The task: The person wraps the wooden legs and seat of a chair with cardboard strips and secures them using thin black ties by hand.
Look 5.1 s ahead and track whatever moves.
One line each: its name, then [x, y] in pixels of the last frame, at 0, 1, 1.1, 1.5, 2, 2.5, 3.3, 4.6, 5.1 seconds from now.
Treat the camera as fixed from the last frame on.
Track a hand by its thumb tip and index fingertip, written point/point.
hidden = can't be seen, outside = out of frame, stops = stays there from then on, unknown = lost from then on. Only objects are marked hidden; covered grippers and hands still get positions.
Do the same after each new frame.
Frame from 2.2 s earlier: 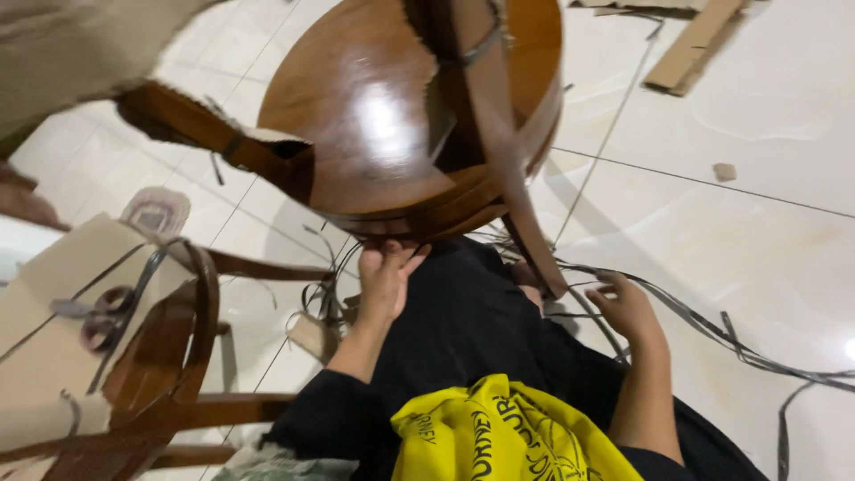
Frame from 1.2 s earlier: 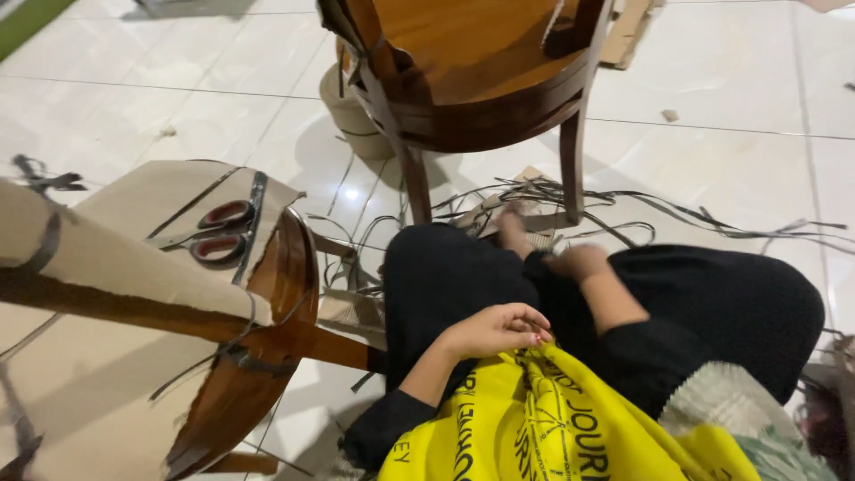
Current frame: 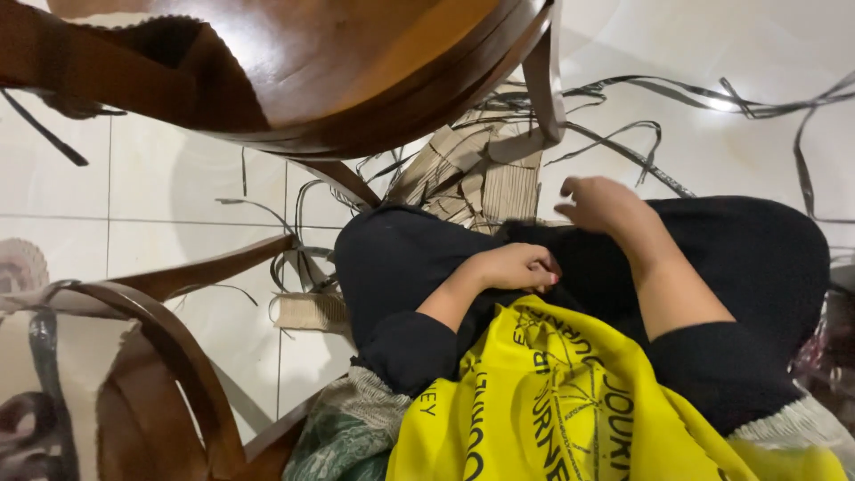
round wooden chair: [334, 47] [334, 47] [334, 47] [334, 47] [334, 47] [334, 47] [306, 65] [318, 126] [318, 126]
corrugated cardboard strip: [510, 191] [508, 186] [506, 184] [567, 135] [503, 147] [558, 103] [484, 153] [483, 168] [490, 166]
left hand: [557, 278]/[553, 275] [539, 246]/[536, 245] [538, 246]/[535, 247] [552, 232]/[522, 209] [526, 204]/[517, 192] [546, 187]/[499, 133] [344, 209]/[343, 185] [490, 186]/[463, 183] [495, 187]/[467, 178]
right hand: [559, 206]/[566, 195] [537, 203]/[533, 200] [538, 196]/[533, 192] [595, 149]/[601, 153] [517, 216]/[521, 202] [556, 95]/[577, 92] [483, 147]/[488, 157] [561, 137]/[561, 118] [562, 168]/[565, 165]

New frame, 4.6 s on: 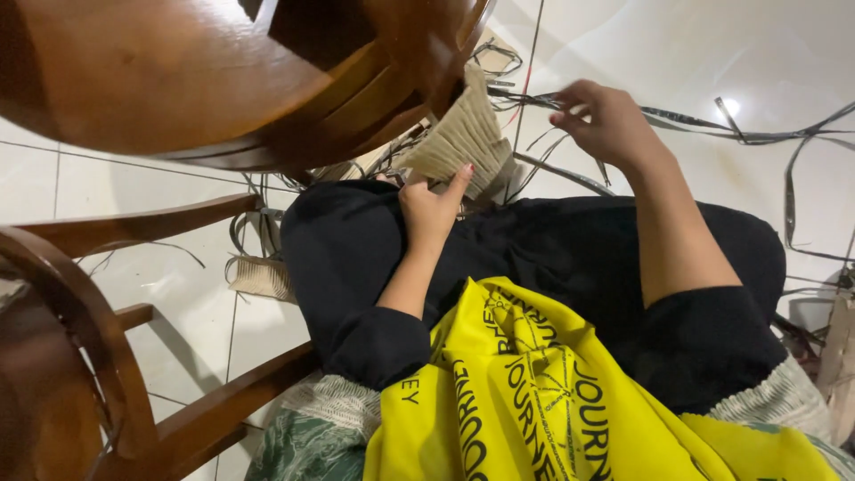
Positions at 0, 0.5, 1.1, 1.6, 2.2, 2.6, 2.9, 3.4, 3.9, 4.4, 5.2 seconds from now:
corrugated cardboard strip: [464, 144] [465, 140] [470, 142] [466, 143] [443, 146] [441, 144] [427, 139] [417, 164] [445, 160] [445, 153] [423, 164]
thin black tie: hidden [552, 161] [575, 62] [541, 82] hidden hidden hidden hidden hidden hidden hidden
left hand: [469, 165]/[442, 158] [473, 167]/[445, 153] [463, 169]/[454, 162] [459, 169]/[452, 167] [443, 161]/[439, 155] [419, 140]/[423, 124] [429, 139]/[420, 109] [443, 133]/[437, 121] [446, 132]/[450, 155] [409, 145]/[412, 135] [460, 176]/[464, 174]
right hand: [552, 121]/[555, 100] [551, 155]/[555, 153] [591, 61]/[559, 68] [535, 80]/[536, 81] [425, 138]/[452, 67] [434, 131]/[457, 92] [436, 130]/[455, 97] [438, 151]/[444, 108] [436, 132]/[450, 112] [430, 121]/[453, 92] [445, 129]/[478, 80]

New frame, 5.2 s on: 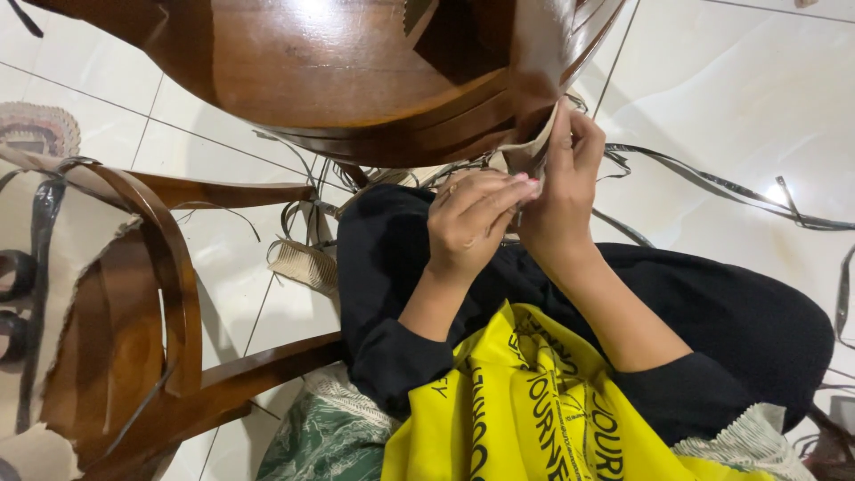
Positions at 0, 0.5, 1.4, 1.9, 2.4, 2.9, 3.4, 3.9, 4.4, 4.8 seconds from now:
corrugated cardboard strip: [529, 154] [519, 169] [513, 150] stops
thin black tie: hidden hidden [517, 150] [561, 156] [560, 164] [525, 182] [515, 160] stops
left hand: [529, 187]/[535, 185] [507, 192]/[517, 190] [549, 214]/[541, 187] [539, 163]/[547, 151] [542, 176]/[551, 157] [538, 166]/[552, 158] [537, 158]/[532, 143] [496, 183]/[487, 181] [504, 169]/[505, 168] [457, 171]/[471, 165]
right hand: [518, 145]/[561, 105] [528, 148]/[529, 140] [516, 159]/[524, 161] [570, 156]/[601, 157] [544, 200]/[539, 198] [546, 165]/[540, 173] [550, 165]/[530, 167] [537, 172]/[529, 172] [519, 174]/[512, 171] [537, 170]/[544, 171]

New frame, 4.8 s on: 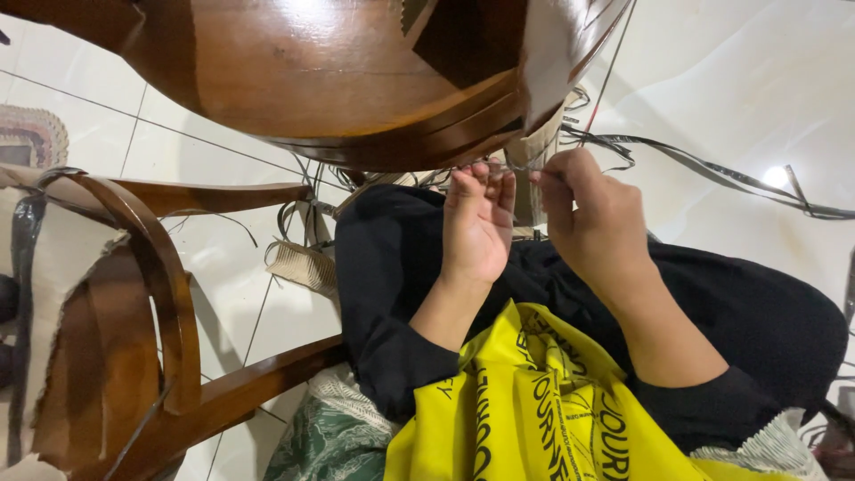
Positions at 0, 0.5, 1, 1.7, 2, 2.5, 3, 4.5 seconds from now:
thin black tie: [518, 167] [510, 173] [524, 149] [519, 152] [511, 159] [511, 158] [530, 165] [530, 166]
left hand: [460, 175]/[474, 168] [451, 187]/[450, 176] [461, 153]/[461, 137] [512, 163]/[512, 161] [531, 172]/[526, 158] [532, 173]/[535, 152] [518, 176]/[534, 162] [521, 179]/[522, 164]
right hand: [544, 174]/[552, 175] [514, 194]/[523, 207] [546, 151]/[562, 172] [546, 161]/[558, 181] [535, 204]/[546, 199] [514, 198]/[539, 204] [538, 161]/[530, 168] [534, 163]/[531, 164]

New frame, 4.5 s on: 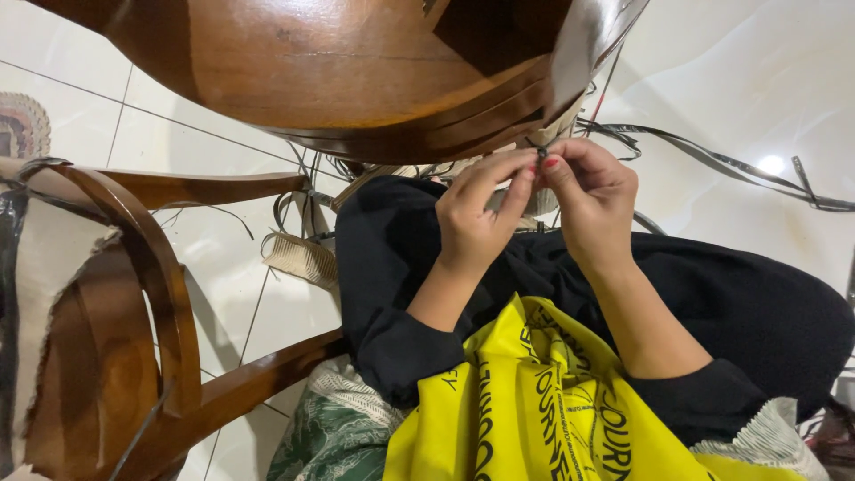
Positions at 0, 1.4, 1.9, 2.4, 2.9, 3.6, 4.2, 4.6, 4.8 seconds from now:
thin black tie: [541, 154] [538, 140] [556, 140] stops
thin black tie: hidden hidden hidden [607, 157] [634, 159] [689, 111] [680, 115] [592, 91] [578, 119]
left hand: [532, 167]/[534, 151] [503, 145]/[499, 132] [543, 242]/[560, 254] [569, 254]/[576, 265] [557, 243]/[568, 256] [495, 214]/[516, 214] [484, 187]/[506, 180] [490, 154]/[504, 141] [503, 136]/[506, 126]
right hand: [544, 151]/[541, 152] [585, 119]/[581, 133] [661, 178]/[665, 168] [614, 161]/[629, 142] [657, 146]/[648, 141] [697, 146]/[698, 113] [683, 136]/[696, 115] [622, 111]/[597, 99] [589, 119]/[555, 110]

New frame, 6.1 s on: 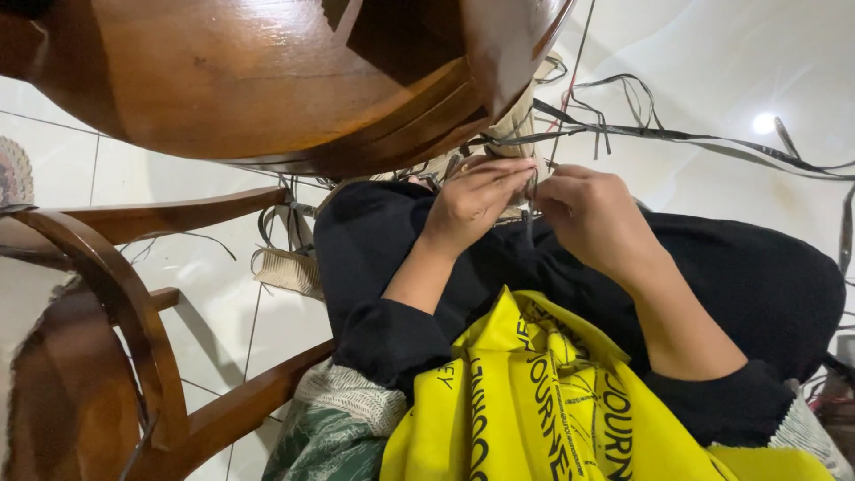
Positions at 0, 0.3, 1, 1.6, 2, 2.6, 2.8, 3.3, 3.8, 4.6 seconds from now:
thin black tie: [533, 194] [527, 196] [527, 177] [523, 186] [529, 195] [533, 188] [532, 191] [530, 179] [533, 181] [531, 201]
left hand: [523, 180]/[535, 173] [522, 185]/[538, 176] [518, 181]/[532, 180] [526, 178]/[535, 181] [528, 185]/[543, 188] [535, 177]/[541, 187] [525, 187]/[534, 192] [525, 184]/[537, 191] [523, 181]/[535, 189] [512, 184]/[517, 191]
right hand: [542, 195]/[530, 199] [536, 199]/[536, 200] [539, 175]/[532, 172] [530, 173]/[518, 173] [532, 203]/[530, 185] [538, 182]/[535, 181] [544, 203]/[542, 202] [535, 181]/[534, 175] [536, 189]/[552, 157] [563, 210]/[555, 215]

